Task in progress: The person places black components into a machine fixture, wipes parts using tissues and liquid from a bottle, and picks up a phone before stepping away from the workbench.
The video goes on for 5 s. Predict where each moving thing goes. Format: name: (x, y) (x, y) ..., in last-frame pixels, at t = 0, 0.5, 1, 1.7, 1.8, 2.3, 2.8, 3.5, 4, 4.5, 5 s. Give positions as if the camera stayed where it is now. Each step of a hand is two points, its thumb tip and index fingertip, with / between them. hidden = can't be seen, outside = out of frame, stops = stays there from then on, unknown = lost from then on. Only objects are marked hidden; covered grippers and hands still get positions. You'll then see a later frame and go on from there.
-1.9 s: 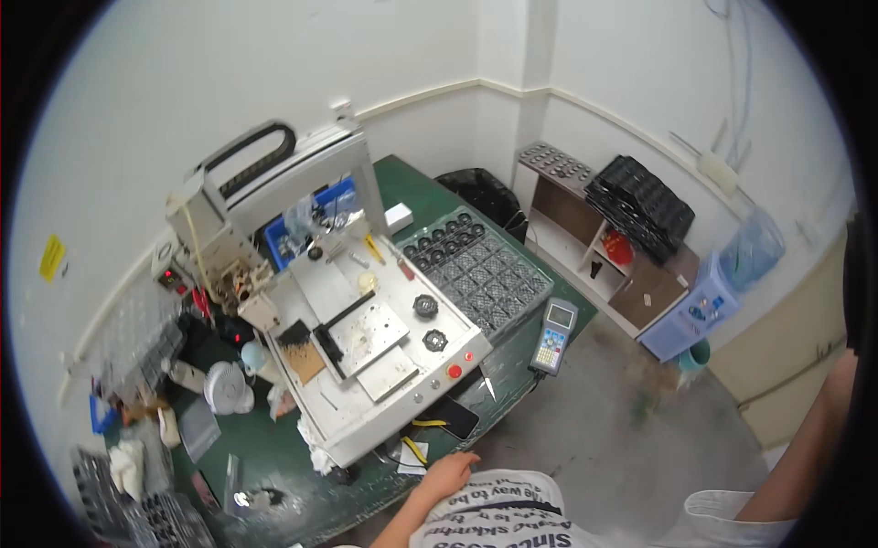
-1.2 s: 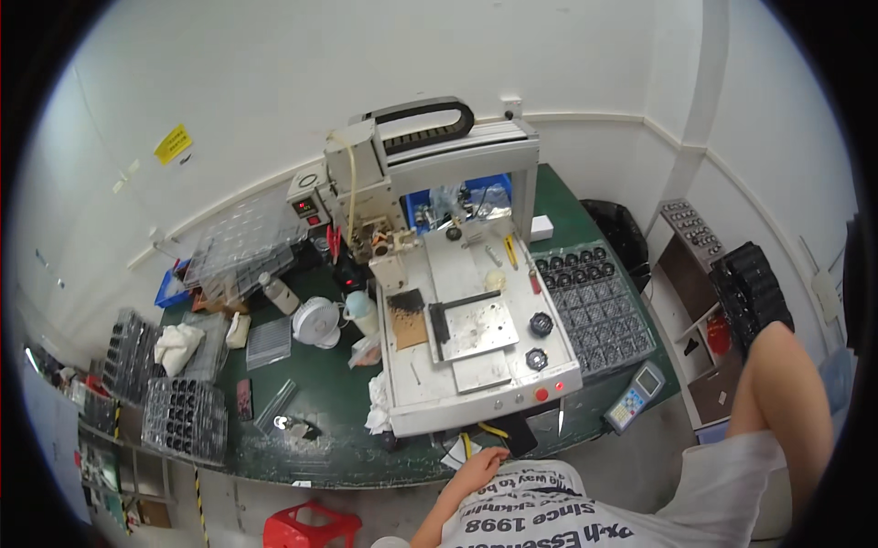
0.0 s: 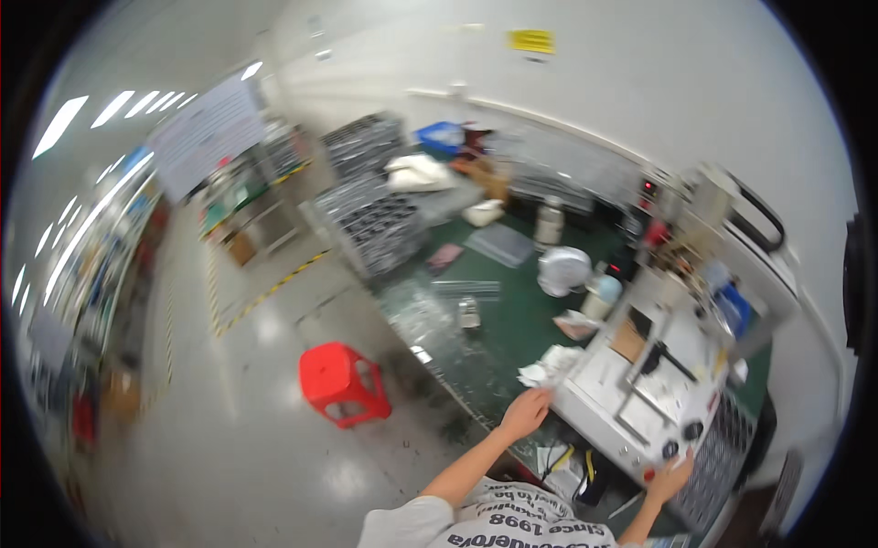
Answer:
black smartphone: (443, 258) (443, 258) (443, 258) (443, 258) (443, 258) (443, 258) (443, 258) (450, 255) (499, 269) (512, 278) hidden
left hand: (546, 408)/(551, 397) outside outside (378, 502)/(378, 498) (365, 496)/(365, 493) (349, 478)/(352, 480) (332, 408)/(334, 409) (323, 412)/(325, 416) (326, 408)/(328, 412) (334, 381)/(337, 383) (317, 377)/(318, 381)
right hand: (679, 457)/(691, 449) (539, 405)/(532, 401) (523, 453)/(523, 446) (513, 452)/(517, 447) (508, 452)/(514, 447) (451, 412)/(456, 412) (428, 320)/(427, 303) (430, 274)/(436, 258) (474, 278)/(480, 270) (484, 338)/(488, 329) (435, 339)/(425, 337)

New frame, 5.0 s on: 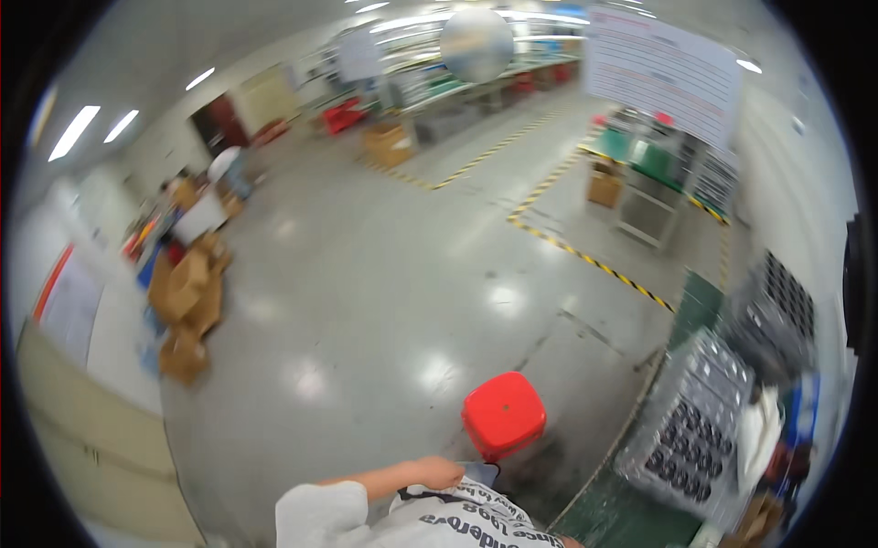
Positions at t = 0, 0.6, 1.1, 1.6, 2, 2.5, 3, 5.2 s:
left hand: (463, 485)/(460, 481) (458, 492)/(456, 485) (471, 500)/(469, 493) (445, 502)/(458, 505) unknown
right hand: outside/(555, 538) (552, 478)/(547, 470) (568, 450)/(558, 448) (573, 435)/(579, 435) (598, 472)/(601, 470) (565, 434)/(563, 431) (578, 449)/(580, 445) (569, 444)/(572, 442)

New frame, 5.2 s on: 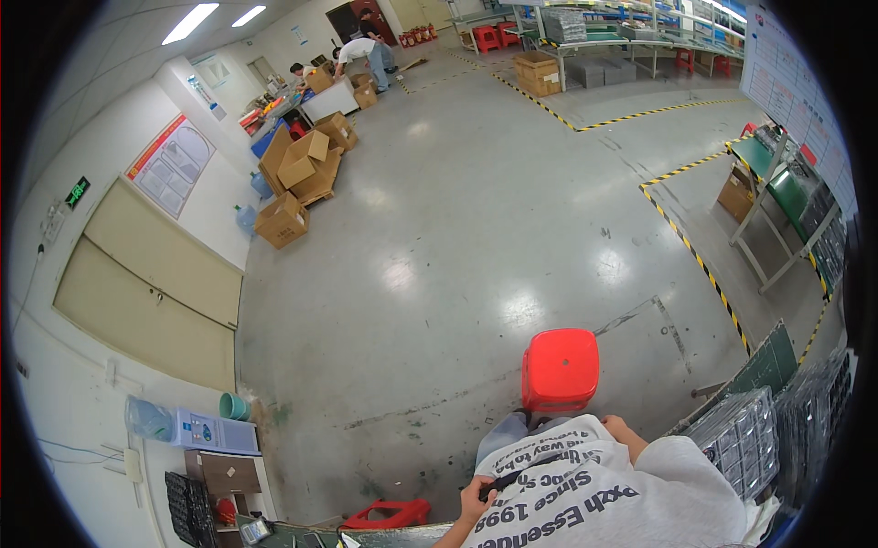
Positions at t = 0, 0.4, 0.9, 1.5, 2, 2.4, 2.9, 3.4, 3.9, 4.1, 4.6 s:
right hand: (596, 425)/(600, 425) (597, 425)/(600, 425) (597, 426)/(601, 425) (597, 426)/(601, 425) (599, 426)/(603, 425) (615, 441)/(614, 447) (630, 459)/(628, 455) (622, 452)/(622, 446) (621, 452)/(624, 444) (622, 453)/(624, 445) (615, 449)/(619, 442)

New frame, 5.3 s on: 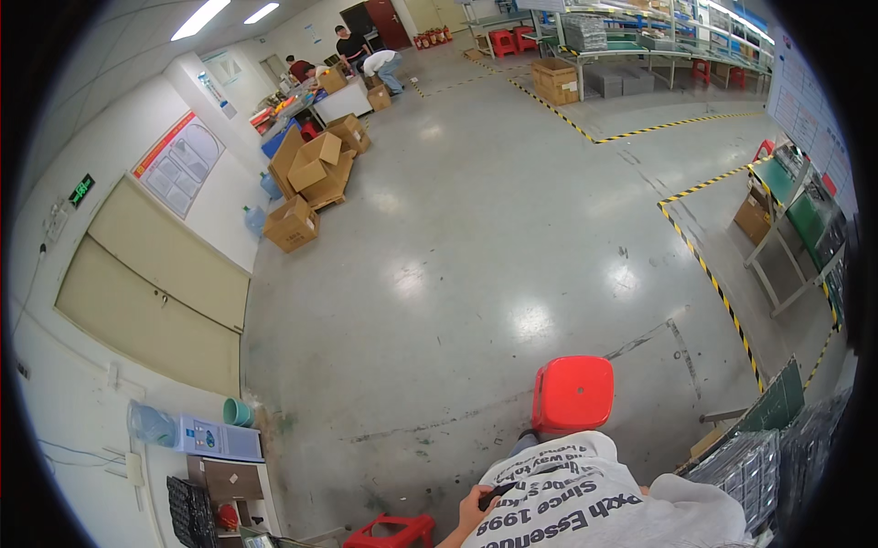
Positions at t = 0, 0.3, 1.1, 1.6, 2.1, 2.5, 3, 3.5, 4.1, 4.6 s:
left hand: (500, 496)/(489, 490) (500, 498)/(490, 490) (486, 509)/(488, 505) (484, 505)/(487, 501) (467, 494)/(483, 490) (468, 514)/(466, 508) (463, 517)/(460, 516) (466, 508)/(466, 500) (464, 499)/(465, 499) (464, 497)/(466, 495)

